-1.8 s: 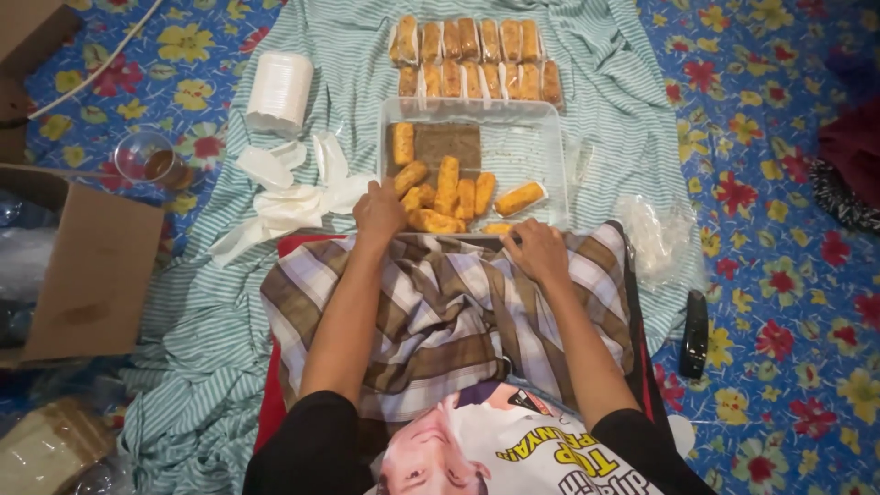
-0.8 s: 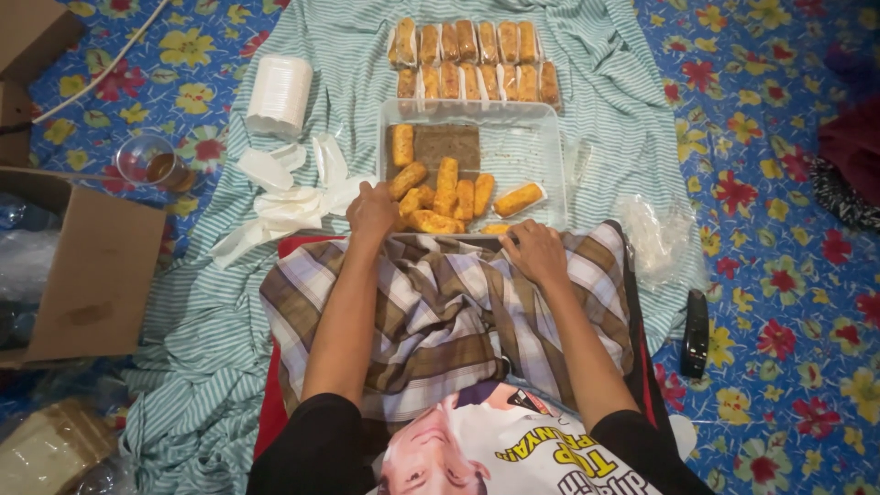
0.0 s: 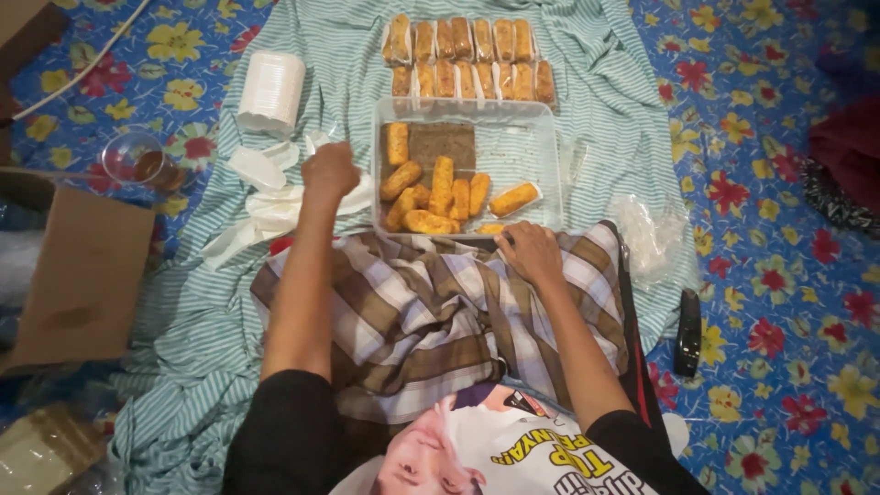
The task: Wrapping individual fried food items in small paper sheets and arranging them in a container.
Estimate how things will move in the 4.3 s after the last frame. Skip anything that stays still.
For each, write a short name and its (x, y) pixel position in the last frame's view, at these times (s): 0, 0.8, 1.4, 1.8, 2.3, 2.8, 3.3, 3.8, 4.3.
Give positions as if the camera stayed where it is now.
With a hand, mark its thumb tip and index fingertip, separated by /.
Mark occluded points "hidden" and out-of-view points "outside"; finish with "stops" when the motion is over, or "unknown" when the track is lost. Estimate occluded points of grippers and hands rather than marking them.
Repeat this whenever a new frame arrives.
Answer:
white oval paper liner: (355, 195) (355, 195) (355, 195) (355, 195) (347, 173) (304, 137) (421, 201) (479, 226) (489, 228)
left hand: (350, 169)/(346, 156) (335, 196)/(328, 183) (326, 193)/(324, 188) (331, 186)/(316, 174) (328, 159)/(324, 164) (336, 135)/(334, 126) (438, 206)/(432, 182) (477, 235)/(475, 214) (481, 249)/(476, 224)
right hand: (498, 238)/(505, 235) (496, 240)/(504, 237) (497, 240)/(503, 236) (496, 240)/(502, 237) (497, 239)/(503, 240) (495, 238)/(504, 233) (490, 240)/(495, 229) (489, 238)/(488, 223) (501, 229)/(501, 212)

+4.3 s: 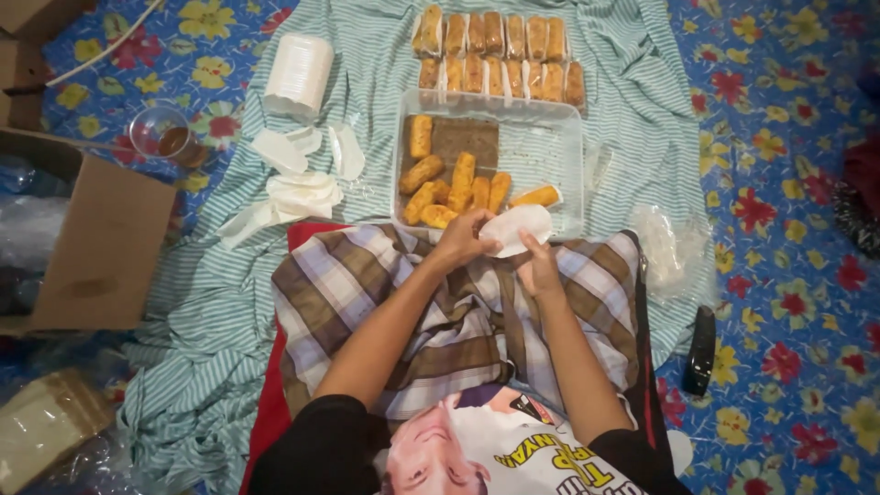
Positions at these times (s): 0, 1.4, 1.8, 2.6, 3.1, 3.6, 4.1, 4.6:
left hand: (500, 249)/(498, 224) (490, 246)/(493, 230) (482, 236)/(484, 224) (466, 212)/(464, 204) (467, 211)/(460, 213) (469, 209)/(458, 212) (471, 211)/(464, 201) (464, 209)/(466, 198)
right hand: (522, 231)/(523, 215) (534, 225)/(523, 210) stops

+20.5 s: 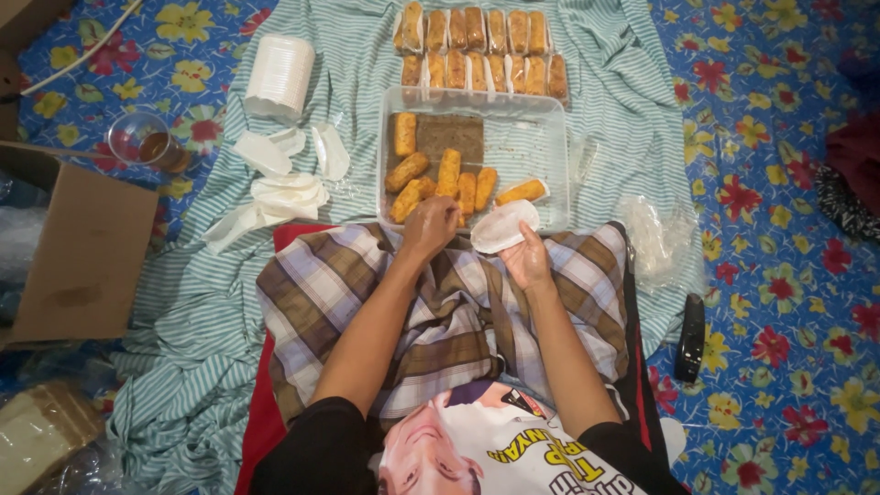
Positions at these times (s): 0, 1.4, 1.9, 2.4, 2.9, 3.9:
left hand: (459, 214)/(456, 212) (456, 215)/(455, 213) (455, 210)/(451, 205) (453, 207)/(449, 193) (456, 207)/(448, 199) (452, 209)/(450, 210)

